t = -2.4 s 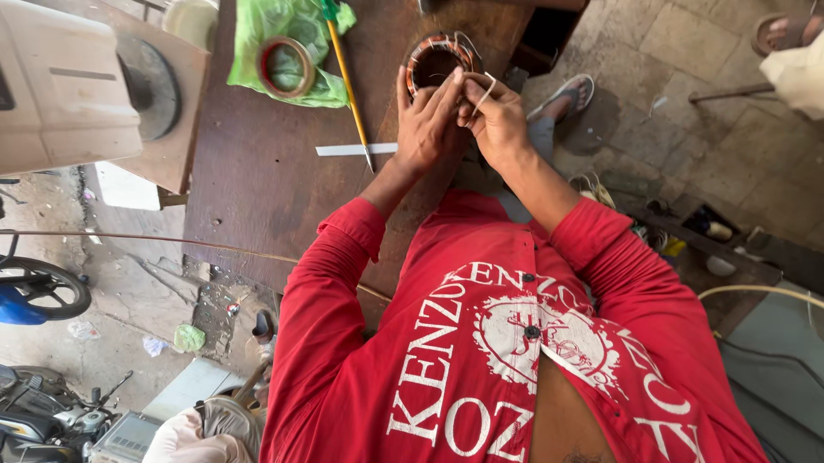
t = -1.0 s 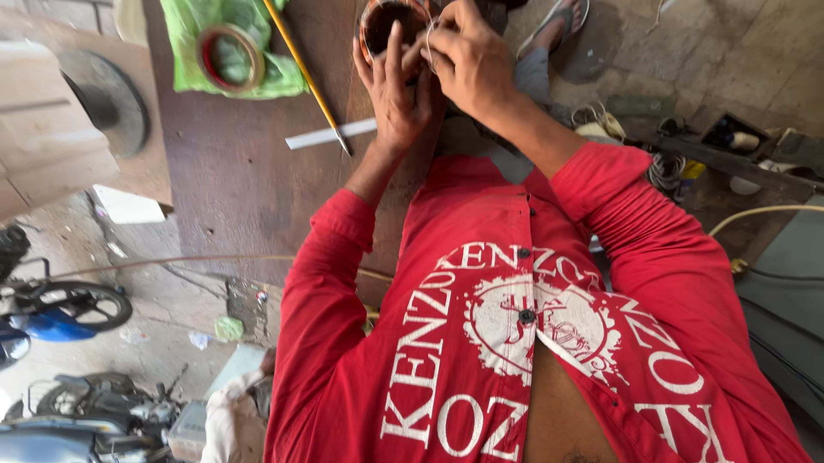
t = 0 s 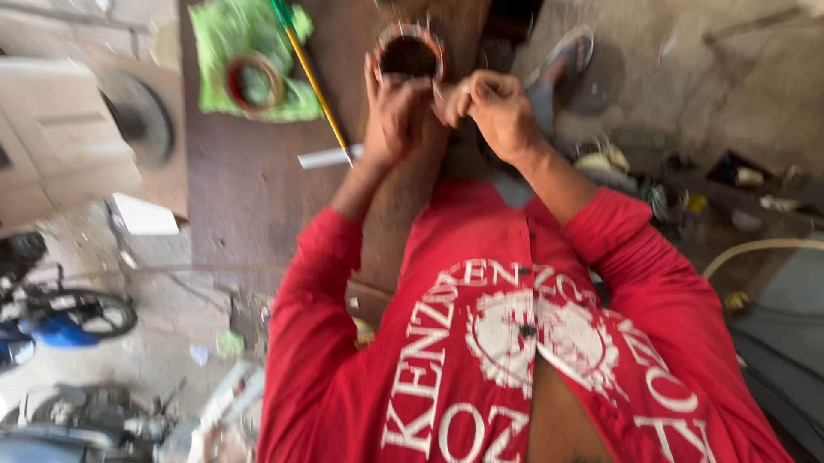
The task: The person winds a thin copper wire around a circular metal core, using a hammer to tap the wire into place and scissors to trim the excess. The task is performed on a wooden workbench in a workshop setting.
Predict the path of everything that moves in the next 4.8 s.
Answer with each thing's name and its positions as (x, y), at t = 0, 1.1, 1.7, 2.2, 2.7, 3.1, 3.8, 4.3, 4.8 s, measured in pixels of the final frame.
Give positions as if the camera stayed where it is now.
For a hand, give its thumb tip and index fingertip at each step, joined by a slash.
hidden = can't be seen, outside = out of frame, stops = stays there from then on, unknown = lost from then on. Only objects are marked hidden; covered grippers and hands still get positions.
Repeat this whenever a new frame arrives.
white binding string: (440, 98) (451, 93) (528, 58) (463, 109) (464, 122) (452, 113) (452, 104) (454, 99) (431, 88)
left hand: (423, 99)/(429, 78) (443, 108)/(431, 93) (431, 96)/(433, 63) (435, 95)/(423, 60) (436, 97)/(402, 59) (433, 96)/(398, 56) (434, 100)/(404, 68) stops
right hand: (476, 79)/(467, 103) (450, 96)/(464, 88) (613, 28)/(622, 15) (486, 81)/(481, 79) (484, 104)/(482, 104) (456, 99)/(451, 100) (454, 95)/(457, 86) (448, 83)/(456, 78) (432, 94)/(432, 78)

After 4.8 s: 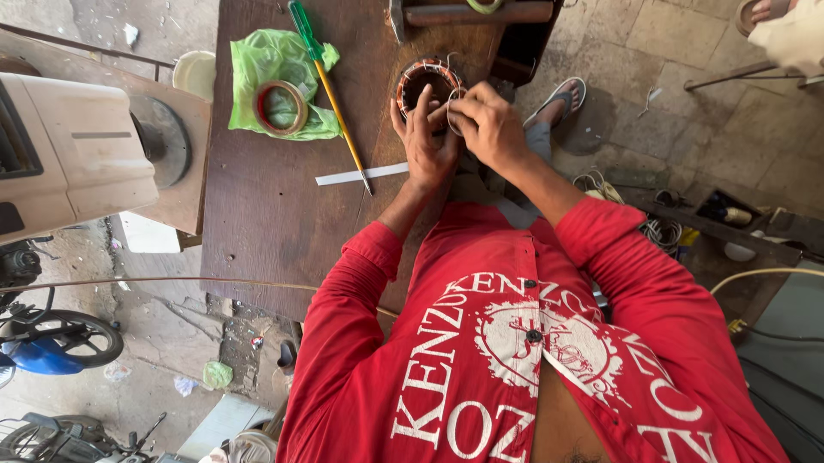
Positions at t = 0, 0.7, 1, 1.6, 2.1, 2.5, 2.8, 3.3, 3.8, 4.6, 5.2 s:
copper-wound circular motor core: (429, 94) (432, 93) (430, 95) (424, 68) (424, 102) (418, 93) (419, 85) (427, 90) (428, 97) (419, 89) (423, 83)
white binding string: (452, 111) (465, 134) (460, 115) (457, 122) (455, 127) (495, 105) (501, 82) (460, 101) (487, 129) (460, 102) (475, 104)
left hand: (453, 121)/(426, 87) (447, 132)/(452, 112) (447, 135)/(456, 111) (443, 123)/(429, 85) (448, 126)/(429, 87) (443, 126)/(446, 98) (444, 124)/(446, 94) (456, 120)/(439, 84) (458, 116)/(431, 84) (449, 117)/(431, 88) (442, 119)/(447, 99)
right hand: (452, 115)/(452, 102) (479, 155)/(475, 150) (464, 113)/(483, 117) (456, 103)/(480, 106) (463, 126)/(487, 123) (537, 88)/(538, 82) (548, 51)/(554, 44) (456, 94)/(451, 91) (511, 126)/(512, 124) (455, 108)/(457, 98) (494, 84)/(489, 87)

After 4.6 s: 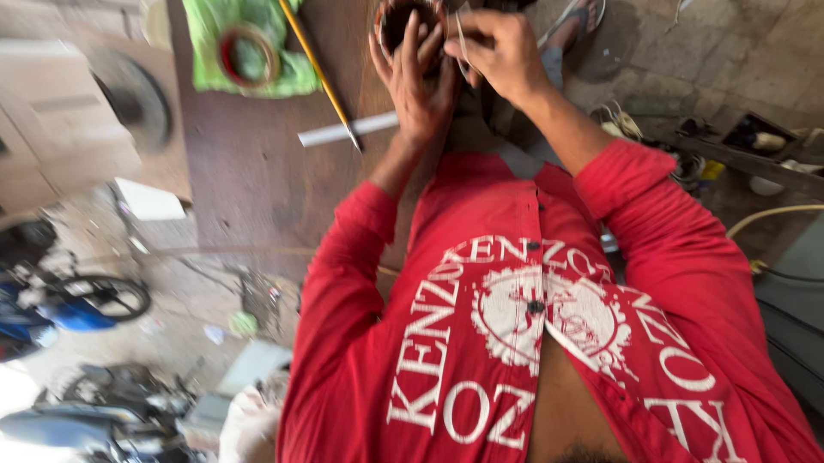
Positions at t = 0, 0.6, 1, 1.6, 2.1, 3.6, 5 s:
copper-wound circular motor core: (411, 28) (413, 21) (418, 28) (424, 29) (411, 60) (394, 21) (404, 18)
white binding string: (461, 41) (480, 43) (459, 50) (462, 57) (482, 65) (457, 61) (453, 46)
left hand: (449, 61)/(425, 26) (440, 64)/(445, 39) (445, 78)/(448, 43) (453, 60)/(427, 17) (442, 88)/(426, 71) (434, 54)/(397, 13) (428, 60)/(430, 41)
right hand: (455, 49)/(457, 36) (502, 16)/(496, 20) (469, 50)/(490, 53) (467, 58)/(509, 75) (536, 58)/(534, 55) (477, 37)/(485, 40) (465, 19)/(465, 21)

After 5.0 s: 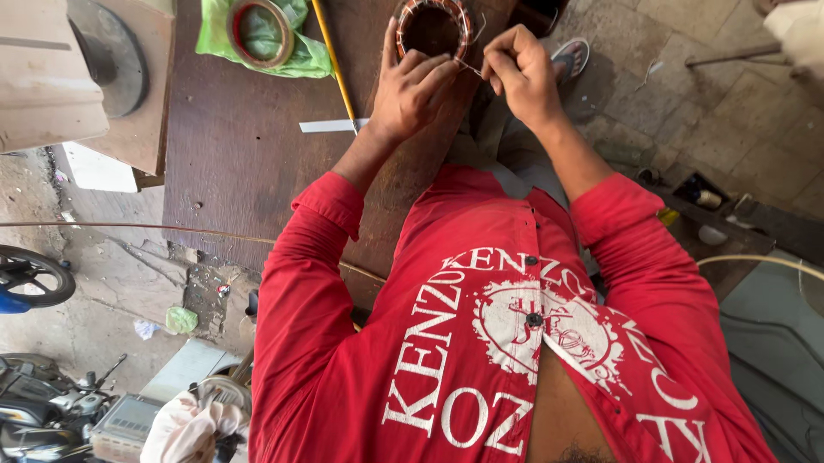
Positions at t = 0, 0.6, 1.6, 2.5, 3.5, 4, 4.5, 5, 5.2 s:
white binding string: (470, 68) (460, 66) (456, 69) (458, 104) (448, 97) (453, 86) (459, 72) (463, 58) (466, 55)
left hand: (444, 76)/(450, 59) (436, 85)/(455, 64) (461, 92)/(446, 61) (448, 100)/(462, 88) (451, 104)/(447, 95) (445, 89)/(450, 69) (432, 88)/(425, 82) (460, 99)/(437, 84) (467, 77)/(451, 61)
right hand: (486, 46)/(486, 48) (465, 68)/(480, 62) (462, 75)/(477, 74) (453, 111)/(461, 116) (458, 113)/(456, 113) (467, 87)/(465, 80) (471, 71)/(478, 71) (477, 50)/(484, 48) (474, 46)/(482, 42)

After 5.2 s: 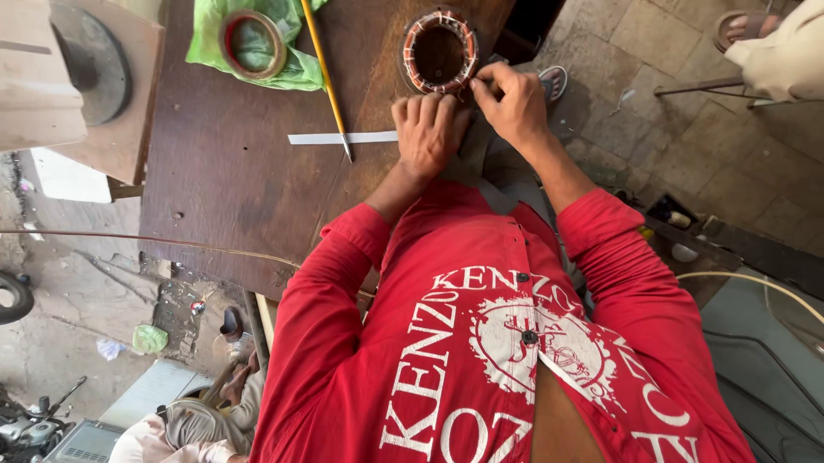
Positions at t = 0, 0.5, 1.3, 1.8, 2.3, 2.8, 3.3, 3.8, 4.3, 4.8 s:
white binding string: (466, 87) (468, 87) (468, 101) (469, 98) (460, 95) (476, 95) (453, 99) (457, 104) (452, 97) (468, 94)
left hand: (465, 108)/(452, 91) (454, 123)/(467, 100) (466, 125)/(458, 110) (462, 122)/(458, 110) (445, 116)/(440, 112) (459, 121)/(456, 114) (429, 100)/(431, 91) (460, 119)/(455, 102) (435, 115)/(427, 115) (452, 91)/(447, 88)
right hand: (474, 79)/(481, 77) (475, 82)/(481, 77) (475, 92)/(483, 87) (476, 89)/(484, 85) (478, 92)/(484, 88) (479, 89)/(488, 89) (459, 109)/(467, 106) (461, 110)/(466, 106) (476, 90)/(483, 91) (477, 89)/(484, 89)

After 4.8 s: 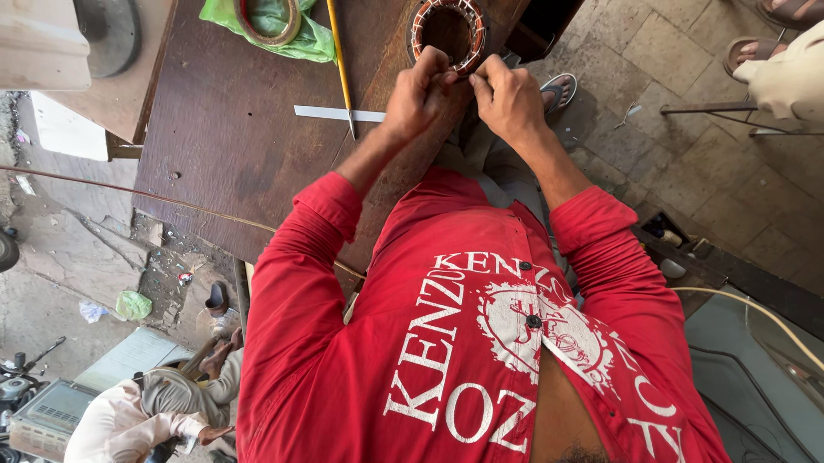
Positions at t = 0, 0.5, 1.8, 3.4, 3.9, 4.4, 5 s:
white binding string: (462, 77) (440, 73) (447, 70) hidden (409, 92) (414, 89) (416, 83)
green-handled scissors: hidden hidden hidden hidden (477, 132) (419, 106) (421, 97)
left hand: (447, 73)/(442, 68) (417, 75)/(421, 67) (439, 81)/(431, 79) (413, 98)/(403, 40) (401, 99)/(400, 96) (402, 81)/(399, 90) (402, 78)/(399, 90)
right hand: (471, 74)/(478, 75) (451, 84)/(460, 82) (456, 67)/(465, 69) unknown

